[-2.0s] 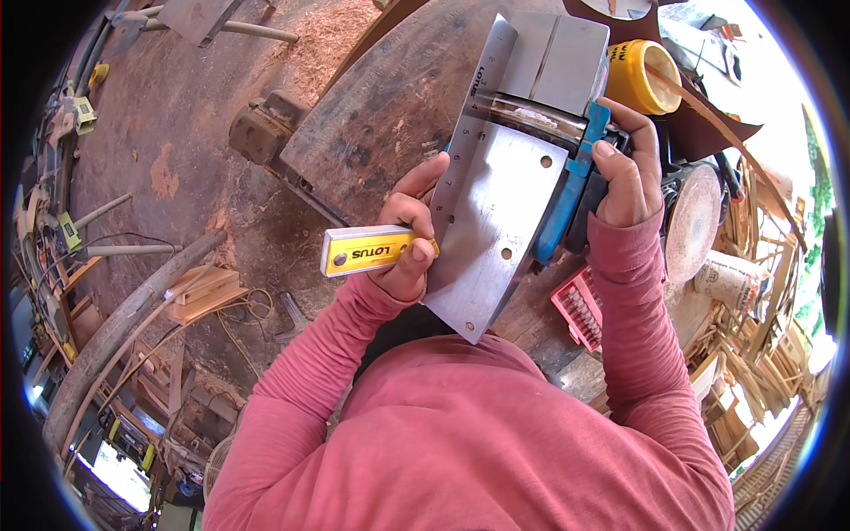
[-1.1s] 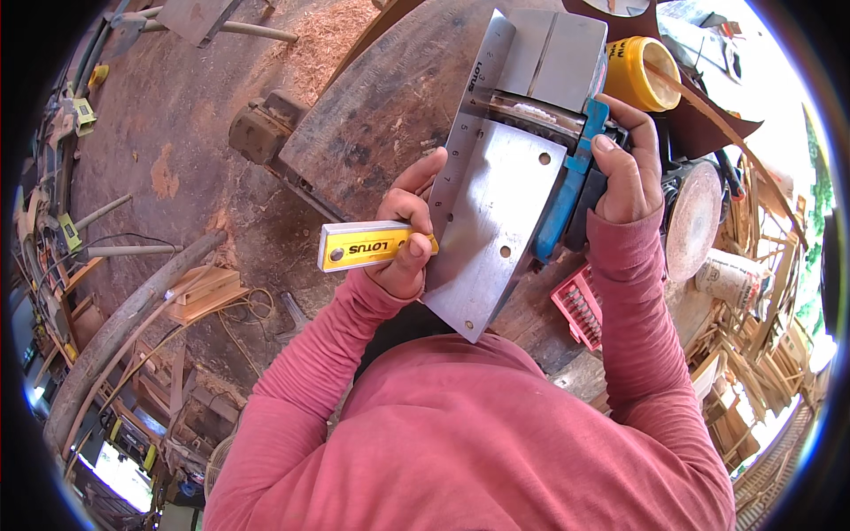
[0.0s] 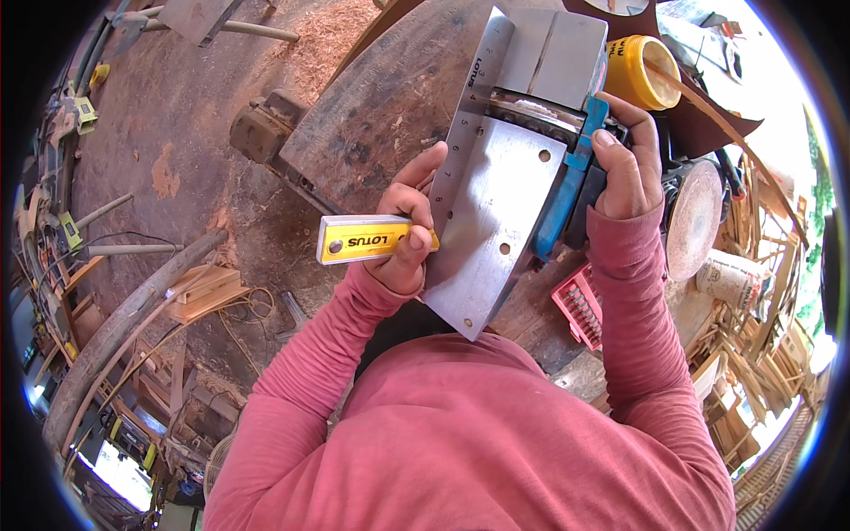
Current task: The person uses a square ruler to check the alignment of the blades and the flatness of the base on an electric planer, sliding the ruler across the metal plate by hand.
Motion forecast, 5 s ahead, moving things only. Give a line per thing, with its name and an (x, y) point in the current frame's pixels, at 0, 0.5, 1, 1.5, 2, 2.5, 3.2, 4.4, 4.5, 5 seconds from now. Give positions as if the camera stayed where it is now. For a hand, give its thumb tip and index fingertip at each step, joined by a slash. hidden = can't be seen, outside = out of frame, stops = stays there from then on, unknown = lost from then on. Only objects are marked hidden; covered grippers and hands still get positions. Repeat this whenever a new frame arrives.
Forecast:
steel try square with yellow handle: (441, 191) (441, 190) (440, 194) (496, 227) (502, 226) stops
left hand: (420, 235)/(427, 223) (418, 233)/(427, 221) (413, 247)/(428, 222) (488, 332)/(470, 260) (485, 337)/(469, 263) (485, 341)/(472, 264) (489, 338)/(474, 266) (484, 342)/(477, 262) stops
right hand: (599, 139)/(595, 105) (595, 142)/(594, 110) (583, 151)/(591, 150) (592, 161)/(588, 108) (567, 163)/(583, 157) (567, 162)/(585, 159) (572, 154)/(578, 143) (572, 150)/(582, 148) stops

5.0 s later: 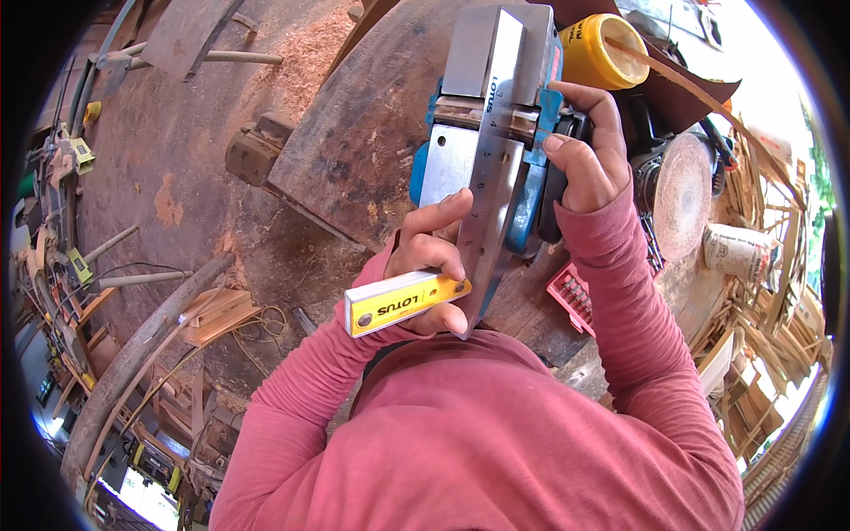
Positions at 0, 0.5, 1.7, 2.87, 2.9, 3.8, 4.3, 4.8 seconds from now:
right hand: (542, 145)/(551, 138) (540, 147)/(549, 140) (543, 135)/(541, 114) (537, 149)/(548, 141) (537, 148)/(548, 140) (538, 142)/(544, 129) (537, 144)/(542, 118) (539, 145)/(544, 136)

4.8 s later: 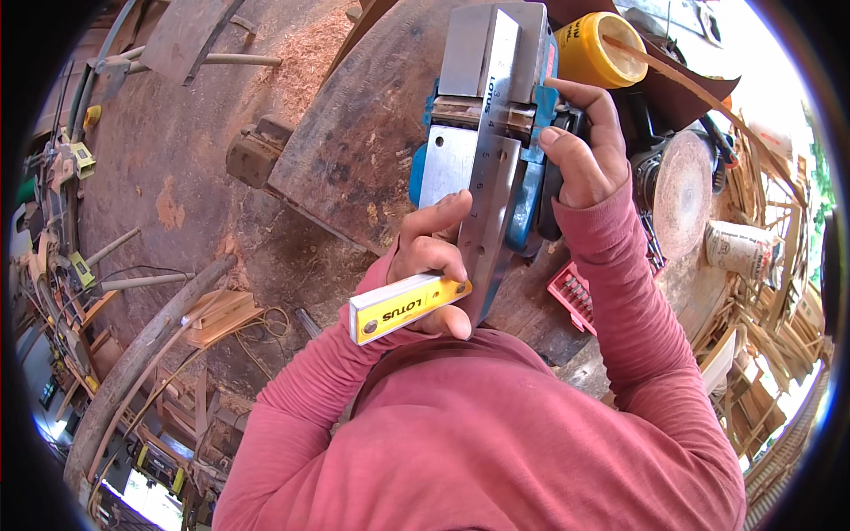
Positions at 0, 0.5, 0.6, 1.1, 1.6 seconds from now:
left hand: (471, 345)/(455, 271) (456, 349)/(452, 269) (447, 353)/(452, 270) (426, 357)/(452, 266) (425, 356)/(452, 265)
right hand: (537, 144)/(543, 135) (542, 138)/(546, 96) (541, 137)/(547, 94) stops

